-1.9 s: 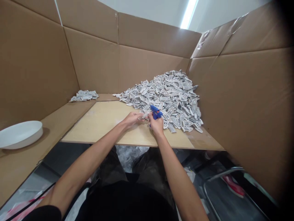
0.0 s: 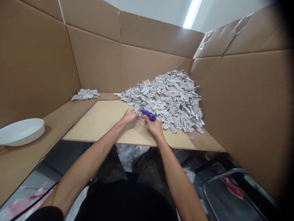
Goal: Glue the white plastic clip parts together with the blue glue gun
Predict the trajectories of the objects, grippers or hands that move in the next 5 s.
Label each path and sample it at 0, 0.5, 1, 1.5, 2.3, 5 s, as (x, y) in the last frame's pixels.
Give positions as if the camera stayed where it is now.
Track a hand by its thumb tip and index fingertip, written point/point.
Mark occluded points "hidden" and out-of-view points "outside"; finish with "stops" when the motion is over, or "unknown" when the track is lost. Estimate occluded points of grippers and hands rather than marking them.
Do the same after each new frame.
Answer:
blue glue gun: (148, 114) (149, 115) (148, 114) (143, 116) (146, 116) (151, 113)

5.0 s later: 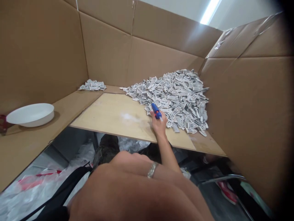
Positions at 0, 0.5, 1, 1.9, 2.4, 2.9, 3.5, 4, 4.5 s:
blue glue gun: (156, 110) (155, 111) (158, 111) (164, 112) (155, 112) (144, 116) (158, 107) (153, 108) (165, 108)
right hand: (152, 111)/(153, 116) (151, 111)/(153, 115) (155, 109)/(155, 115) (159, 113)/(161, 114) (151, 119)/(152, 115) (144, 122)/(143, 119) (151, 108)/(152, 110) (147, 110)/(149, 112) (154, 108)/(155, 110)

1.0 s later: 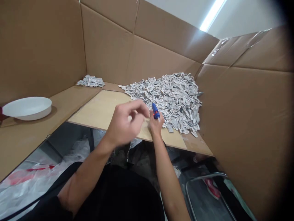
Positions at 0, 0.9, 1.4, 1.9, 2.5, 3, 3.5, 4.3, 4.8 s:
blue glue gun: (155, 110) (161, 112) (152, 112) (142, 114) (156, 107) (151, 108) (162, 108) (154, 108) (153, 108)
left hand: (142, 113)/(147, 118) (144, 113)/(149, 109) (140, 112)/(140, 108) (127, 102)/(129, 102) (146, 107)/(142, 104) (148, 110)/(142, 105) (147, 111)/(144, 107) (149, 112)/(146, 109) (143, 103)/(139, 104)
right hand: (153, 109)/(153, 115) (156, 113)/(158, 114) (149, 118)/(150, 115) (141, 121)/(140, 118) (149, 107)/(150, 110) (145, 109)/(147, 112) (152, 107)/(153, 110) (148, 110)/(151, 111) (149, 108)/(150, 115)

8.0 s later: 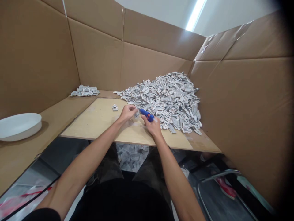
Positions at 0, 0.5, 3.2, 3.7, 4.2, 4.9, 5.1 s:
blue glue gun: (147, 114) (146, 114) (145, 116) (144, 118) (152, 109) stops
white plastic clip part: (115, 108) (115, 108) hidden hidden (128, 110) (142, 112) (141, 111)
left hand: (139, 109)/(137, 111) (138, 110)/(137, 111) (120, 107)/(118, 104) (125, 111)/(124, 109) (126, 113)/(127, 109) (147, 114)/(143, 110) (147, 113)/(141, 109)
right hand: (142, 115)/(145, 121) (142, 115)/(145, 121) (144, 123)/(144, 119) (144, 127)/(143, 123) (144, 113)/(148, 113) (147, 110)/(148, 112) (146, 111)/(148, 113)

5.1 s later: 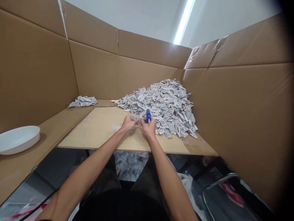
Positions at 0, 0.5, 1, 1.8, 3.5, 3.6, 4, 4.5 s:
blue glue gun: (148, 115) (148, 115) (146, 116) (144, 119) (136, 123) (138, 120) (141, 120) (140, 122)
white plastic clip part: (136, 118) (137, 118) (136, 118) (132, 116) hidden hidden (129, 117) (130, 118)
left hand: (142, 120)/(137, 116) (138, 120)/(137, 116) (138, 117)/(136, 116) (135, 119)/(134, 116) unknown
right hand: (142, 118)/(144, 119) (141, 119)/(143, 119) (140, 119)/(143, 120) (140, 118)/(138, 125) (136, 125)/(137, 126) (138, 123)/(138, 124) (137, 122)/(140, 125) (135, 123)/(140, 128)

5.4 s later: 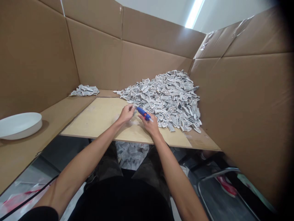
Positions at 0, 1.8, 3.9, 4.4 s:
white plastic clip part: (134, 110) (84, 75) hidden hidden
left hand: (136, 107)/(133, 111) (99, 89)/(100, 88) unknown
right hand: (139, 114)/(143, 119) (142, 112)/(145, 118) (146, 119)/(148, 115) (144, 120)/(146, 116)

